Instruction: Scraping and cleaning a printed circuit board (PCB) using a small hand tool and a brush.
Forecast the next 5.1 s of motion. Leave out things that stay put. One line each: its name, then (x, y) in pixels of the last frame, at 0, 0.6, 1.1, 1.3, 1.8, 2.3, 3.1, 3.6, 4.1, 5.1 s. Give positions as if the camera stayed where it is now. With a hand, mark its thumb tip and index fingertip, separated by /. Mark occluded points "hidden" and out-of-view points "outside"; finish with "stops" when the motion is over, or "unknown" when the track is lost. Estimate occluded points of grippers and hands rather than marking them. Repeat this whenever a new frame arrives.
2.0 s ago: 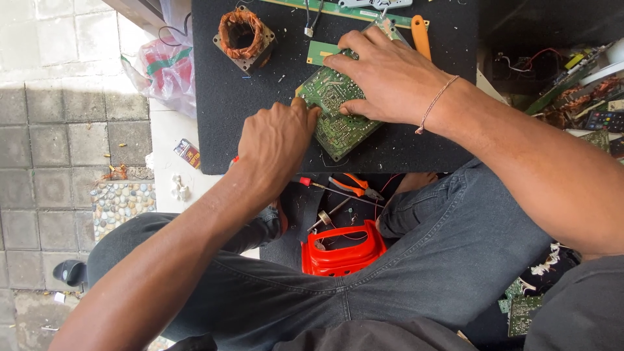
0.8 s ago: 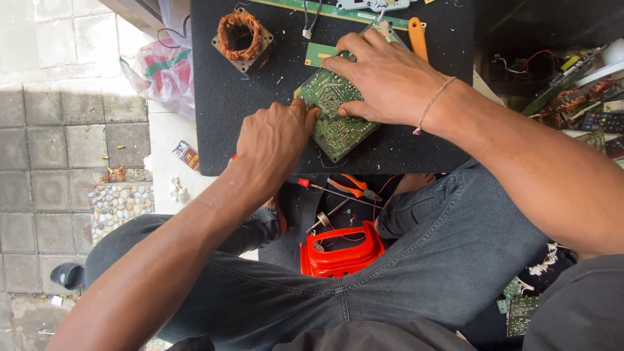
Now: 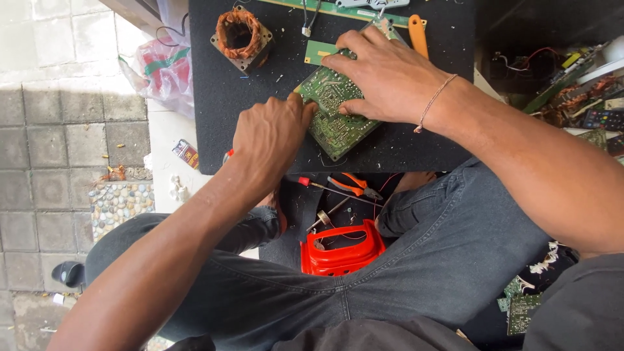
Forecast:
left hand: (315, 105)/(291, 115) (317, 106)/(292, 117) (311, 106)/(288, 115) (314, 108)/(288, 117) (319, 110)/(293, 119) stops

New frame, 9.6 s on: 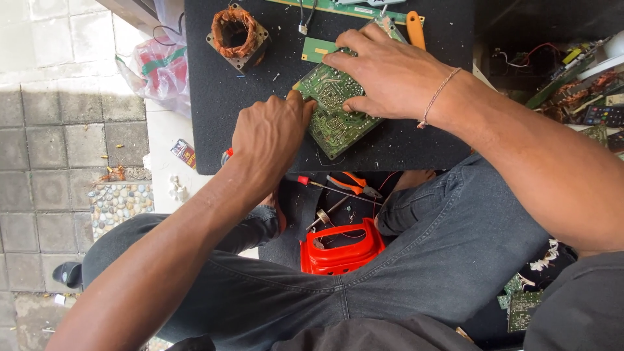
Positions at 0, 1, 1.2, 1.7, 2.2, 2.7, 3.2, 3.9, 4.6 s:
orange-handled brush: (418, 45) (418, 45) (418, 45) (418, 45) (418, 45) (418, 45) (421, 67) (430, 61) (344, 64)
red-handled scraping knife: (267, 126) (267, 127) (269, 131) (268, 131) (245, 122) (236, 131) (249, 125) (252, 120) hidden
left hand: (314, 103)/(289, 112) (312, 104)/(288, 112) (315, 107)/(290, 118) (314, 108)/(291, 115) (283, 99)/(251, 117) (276, 120)/(251, 122) (274, 124)/(281, 127) (281, 114)/(276, 121) (256, 104)/(266, 102)
right hand: (348, 108)/(329, 58) (348, 107)/(329, 57) (348, 108)/(329, 58) (348, 109)/(329, 60) (342, 101)/(322, 63) (327, 107)/(319, 58) (392, 62)/(408, 27) (413, 106)/(424, 57) (321, 95)/(320, 80)

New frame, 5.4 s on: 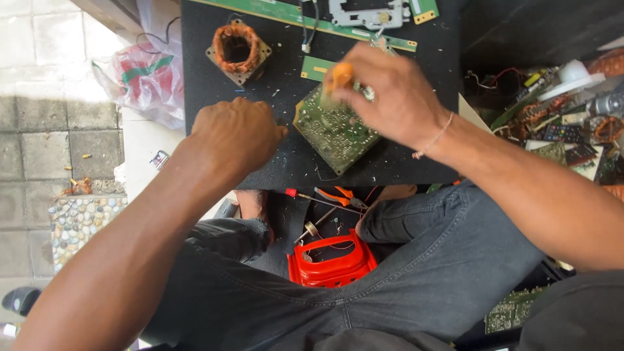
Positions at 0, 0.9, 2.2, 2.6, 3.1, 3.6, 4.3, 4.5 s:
green rectangular circuit board: (347, 115) (347, 115) (361, 104) (357, 100) (350, 106) stops
orange-handled brush: (336, 86) (410, 15) (436, 73) (417, 54) (411, 39) (387, 74) (384, 81) (383, 82)
red-handled scraping knife: hidden hidden (292, 118) (318, 169) (303, 164) (282, 147) stops
left hand: (287, 129)/(257, 123) (289, 137)/(259, 133) (307, 122)/(281, 116) (341, 176)/(324, 167) (328, 160)/(313, 160) (316, 137)/(286, 148) (317, 136)/(290, 140) (319, 135)/(290, 141)
right hand: (331, 89)/(333, 87) (392, 33)/(397, 14) (410, 60)/(426, 73) (399, 29)/(384, 18) (394, 38)/(385, 40) (352, 80)/(381, 71) (351, 96)/(378, 71) (351, 97)/(379, 71)

